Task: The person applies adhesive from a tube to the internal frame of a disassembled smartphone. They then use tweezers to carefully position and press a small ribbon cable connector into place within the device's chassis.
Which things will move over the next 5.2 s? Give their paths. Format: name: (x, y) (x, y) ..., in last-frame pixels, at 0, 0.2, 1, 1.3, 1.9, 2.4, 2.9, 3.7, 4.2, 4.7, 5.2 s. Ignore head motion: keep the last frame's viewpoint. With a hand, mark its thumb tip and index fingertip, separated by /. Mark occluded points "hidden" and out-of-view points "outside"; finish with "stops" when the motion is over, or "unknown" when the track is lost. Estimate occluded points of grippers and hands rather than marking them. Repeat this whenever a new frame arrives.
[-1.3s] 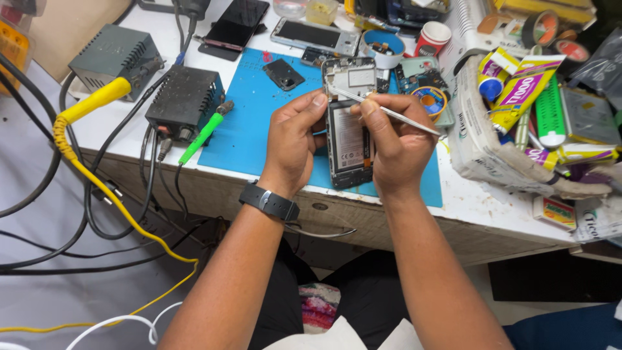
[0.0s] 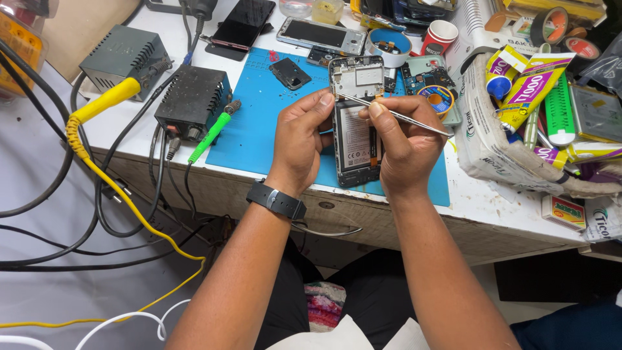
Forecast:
disassembled smartphone with exposed battery: (357, 122) (356, 123) (356, 121) (357, 120) (356, 121) (357, 121) (360, 118) (354, 159) (361, 155) (369, 146) (366, 139)
metal tweezers: (394, 114) (393, 115) (390, 115) (393, 113) (395, 110) (394, 111) (396, 105) (391, 136) (398, 139) (408, 138) (405, 135)
left hand: (327, 96)/(347, 90) (327, 96)/(347, 90) (327, 95)/(346, 90) (328, 96)/(347, 89) (327, 95)/(346, 88) (328, 94)/(347, 88) (331, 91)/(348, 86) (325, 127)/(344, 124) (330, 120)/(352, 118) (338, 115)/(359, 110) (336, 111)/(357, 106)
right hand: (377, 108)/(383, 107) (375, 110)/(380, 109) (373, 110)/(378, 107) (375, 108)/(381, 106) (376, 106)/(382, 104) (374, 105)/(380, 100) (382, 100)/(384, 96) (370, 134)/(374, 122) (378, 135)/(381, 129) (389, 134)/(393, 130) (384, 130)/(391, 129)

